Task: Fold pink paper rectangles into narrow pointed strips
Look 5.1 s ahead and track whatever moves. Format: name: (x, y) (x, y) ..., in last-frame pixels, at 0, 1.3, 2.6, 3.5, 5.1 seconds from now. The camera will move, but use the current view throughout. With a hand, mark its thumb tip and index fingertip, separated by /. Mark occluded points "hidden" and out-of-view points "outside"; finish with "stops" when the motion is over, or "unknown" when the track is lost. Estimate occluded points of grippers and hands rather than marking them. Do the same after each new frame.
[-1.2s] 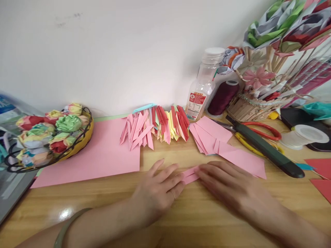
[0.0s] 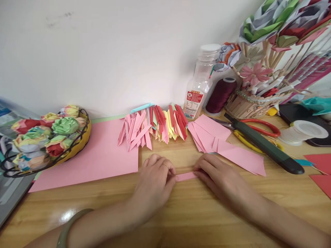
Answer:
narrow folded pink paper strip: (186, 176) (188, 186) (191, 176) hidden hidden
pink paper rectangle: (242, 158) (242, 158) (242, 158) (235, 152) (188, 174)
pink paper rectangle: (243, 161) (243, 161) (243, 161) (236, 155) (195, 170)
left hand: (173, 175)/(173, 177) (188, 184)/(187, 188) (178, 177)/(174, 181) (149, 143)/(152, 143) (173, 166)/(169, 172)
right hand: (196, 170)/(196, 175) (194, 187)/(192, 191) (207, 176)/(202, 178) (230, 154)/(231, 143) (206, 164)/(199, 155)

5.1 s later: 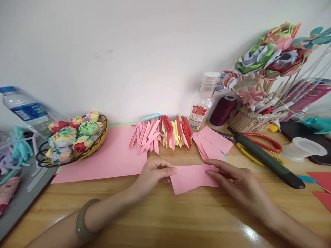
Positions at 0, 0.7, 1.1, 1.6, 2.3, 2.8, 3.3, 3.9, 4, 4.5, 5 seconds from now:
pink paper rectangle: (192, 178) (188, 178) (190, 178) (196, 180) (194, 185) (192, 184) (192, 183) (192, 184) (191, 183) (191, 184) (196, 178)
pink paper rectangle: (199, 176) (216, 153) (225, 141) (213, 149) stops
left hand: (179, 170)/(175, 175) (174, 166)/(170, 171) (177, 168)/(174, 174) (178, 181)/(184, 186) (176, 187)/(176, 192) (172, 185)/(174, 188) (172, 183)/(174, 186) (172, 182)/(173, 184) (171, 181)/(173, 184) (171, 179)/(174, 185) (184, 184)/(193, 183)

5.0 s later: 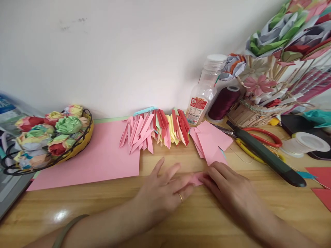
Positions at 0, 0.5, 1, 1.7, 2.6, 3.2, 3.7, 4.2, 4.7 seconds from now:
pink paper rectangle: (193, 180) (189, 178) (189, 172) (189, 171) (189, 195) (192, 189) (195, 179) (187, 184) (178, 181)
left hand: (180, 187)/(190, 184) (180, 190)/(193, 182) (175, 195)/(182, 184) (174, 193)/(181, 184) (188, 203)/(186, 203) (171, 183)/(174, 191) (161, 172)/(164, 176) (191, 195)/(196, 191) (187, 192)/(186, 174)
right hand: (206, 177)/(206, 183) (213, 191)/(195, 177) (215, 178)/(199, 164) (220, 181)/(204, 168) (199, 211)/(190, 205) (207, 186)/(205, 194) (210, 180)/(216, 188) (194, 191)/(198, 202) (194, 205)/(197, 213)

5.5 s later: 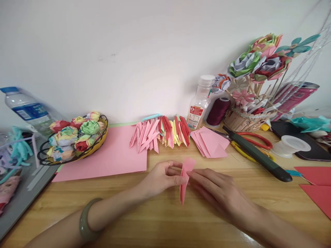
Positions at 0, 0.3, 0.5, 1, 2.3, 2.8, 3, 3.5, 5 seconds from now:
pink paper rectangle: (185, 179) (187, 186) (187, 182) (190, 178) (194, 179) (193, 178) (193, 179) (192, 185) (204, 204)
left hand: (191, 181)/(188, 170) (186, 178)/(191, 180) (178, 180)/(185, 177) (186, 194)/(183, 190) (188, 206)/(189, 206) (189, 206)/(189, 206) (190, 204)/(189, 206) (183, 188)/(180, 191) (184, 182)/(191, 180)
right hand: (199, 186)/(186, 175) (205, 185)/(195, 181) (204, 184)/(195, 181) (202, 193)/(194, 191) (198, 191)/(199, 197) (198, 191)/(201, 198) (198, 190)/(201, 198) (200, 198)/(195, 199) (200, 184)/(194, 183)

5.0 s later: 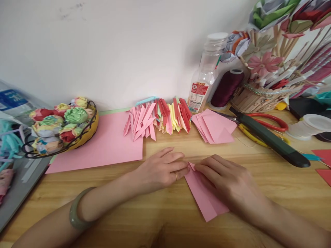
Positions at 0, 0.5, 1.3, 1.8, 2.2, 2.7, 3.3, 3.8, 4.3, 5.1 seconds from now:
pink paper rectangle: (205, 193) (204, 193) (205, 192) (198, 175) (195, 166) (196, 166) (194, 164) (194, 163) (198, 182) (205, 186)
left hand: (183, 171)/(191, 168) (181, 172)/(192, 169) (181, 172)/(189, 170) (179, 170)/(190, 166) (189, 186)/(190, 185) (187, 187)/(186, 186) (187, 188)/(188, 188) (194, 188)/(192, 185) (184, 176)/(184, 176) (185, 176)/(191, 171)
right hand: (202, 172)/(195, 171) (203, 174)/(197, 174) (216, 178)/(208, 181) (211, 185)/(208, 194) (204, 180)/(199, 185) (204, 180)/(203, 186) (199, 174)/(204, 182) (203, 173)/(204, 179) (204, 189)/(193, 187) (201, 163)/(196, 165)

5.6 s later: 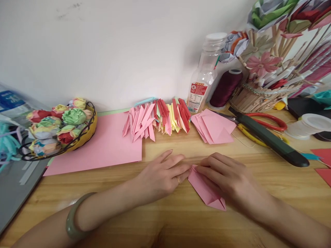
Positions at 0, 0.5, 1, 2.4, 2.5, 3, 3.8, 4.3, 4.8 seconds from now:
pink paper rectangle: (205, 188) (205, 189) (207, 187) (192, 166) stops
left hand: (184, 177)/(193, 170) (182, 178)/(192, 171) (182, 178)/(191, 172) (180, 170)/(180, 173) (180, 170)/(180, 173) (180, 167)/(180, 171) (176, 167)/(176, 170) (181, 168)/(187, 173) (185, 175)/(178, 171)
right hand: (204, 174)/(196, 173) (203, 176)/(197, 174) (212, 176)/(200, 173) (209, 172)/(205, 174) (207, 170)/(204, 172) (206, 167)/(207, 173) (207, 168)/(204, 172) (213, 179)/(202, 175) (212, 180)/(196, 172)

